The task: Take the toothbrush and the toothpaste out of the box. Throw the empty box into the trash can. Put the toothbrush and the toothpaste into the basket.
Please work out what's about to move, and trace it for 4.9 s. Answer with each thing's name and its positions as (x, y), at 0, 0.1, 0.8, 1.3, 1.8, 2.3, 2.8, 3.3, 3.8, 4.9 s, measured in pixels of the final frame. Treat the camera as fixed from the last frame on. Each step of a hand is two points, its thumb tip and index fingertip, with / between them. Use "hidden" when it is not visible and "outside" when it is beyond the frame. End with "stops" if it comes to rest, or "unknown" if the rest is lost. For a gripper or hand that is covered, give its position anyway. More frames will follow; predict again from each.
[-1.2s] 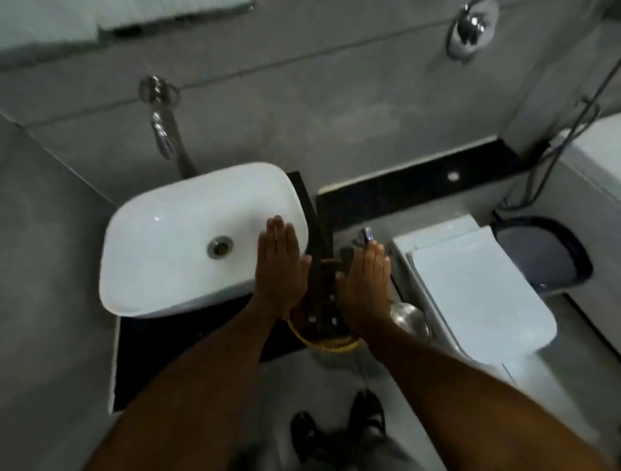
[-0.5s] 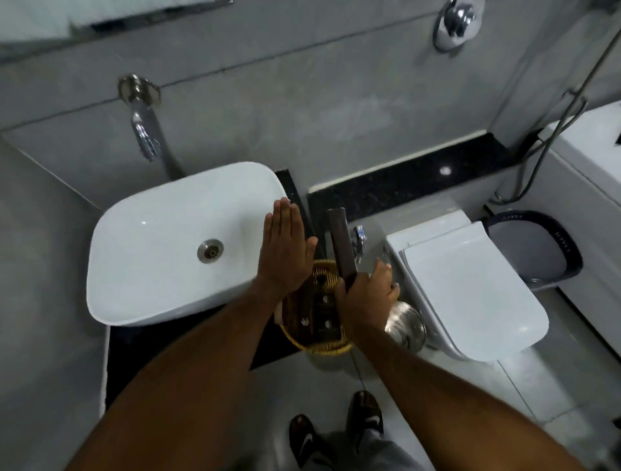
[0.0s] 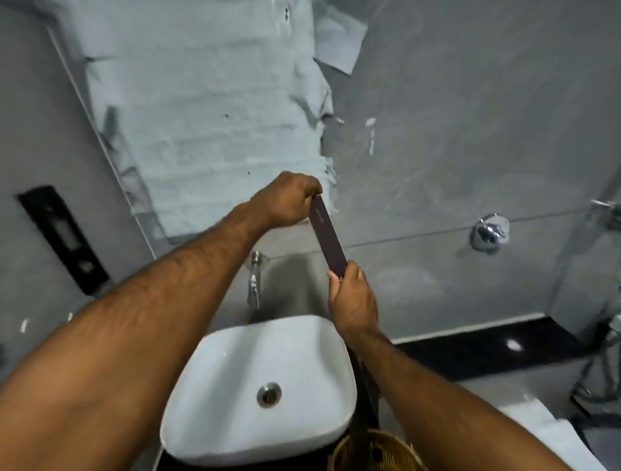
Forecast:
long dark brown box: (328, 236) (316, 215) (278, 199) (255, 235) (256, 233) (329, 236) (459, 359) outside outside outside
white toothbrush: hidden hidden hidden (252, 283) (254, 284) (260, 293) (421, 347) outside outside (361, 388)
small toothpaste tube: hidden hidden hidden (260, 287) (253, 294) (269, 321) (433, 368) outside outside (362, 412)
left hand: (305, 195)/(314, 200) (292, 168)/(305, 172) (235, 179)/(238, 184) (253, 266)/(266, 265) (252, 273)/(266, 284) (265, 317)/(277, 320) (430, 374)/(438, 379) outside outside (348, 413)/(343, 426)
right hand: (332, 272)/(347, 270) (320, 253)/(335, 249) (314, 216)/(321, 211) (283, 193)/(274, 198) (291, 181)/(279, 187) (381, 254)/(376, 241) (463, 402)/(469, 389) outside outside (378, 402)/(360, 391)

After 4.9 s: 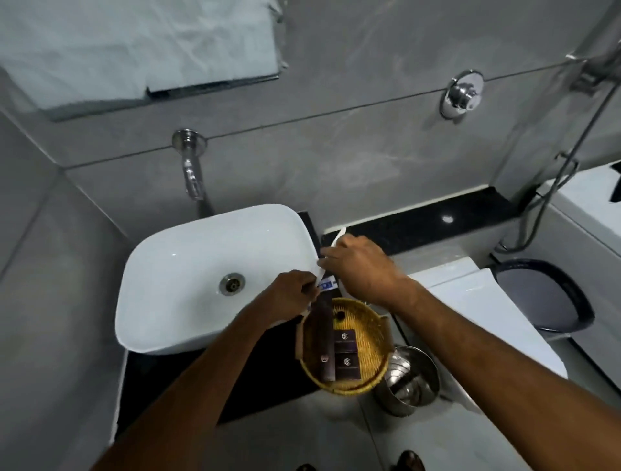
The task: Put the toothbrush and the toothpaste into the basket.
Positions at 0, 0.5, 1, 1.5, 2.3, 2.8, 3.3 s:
white toothbrush: (326, 264) (346, 285) (362, 320) (360, 317) (361, 339) stops
small toothpaste tube: (327, 285) (308, 274) (304, 307) (306, 314) (371, 320) (375, 338) (373, 336)
left hand: (314, 287)/(309, 299) (306, 279)/(305, 294) (305, 314)/(310, 317) (306, 323)/(312, 328) (352, 324)/(342, 304) (323, 359)/(309, 332) (325, 357)/(310, 328)
right hand: (343, 274)/(325, 267) (364, 287)/(362, 279) (368, 336)/(364, 342) (363, 334)/(358, 340) (384, 319)/(384, 326) (378, 348)/(382, 334) (365, 359)/(380, 339)

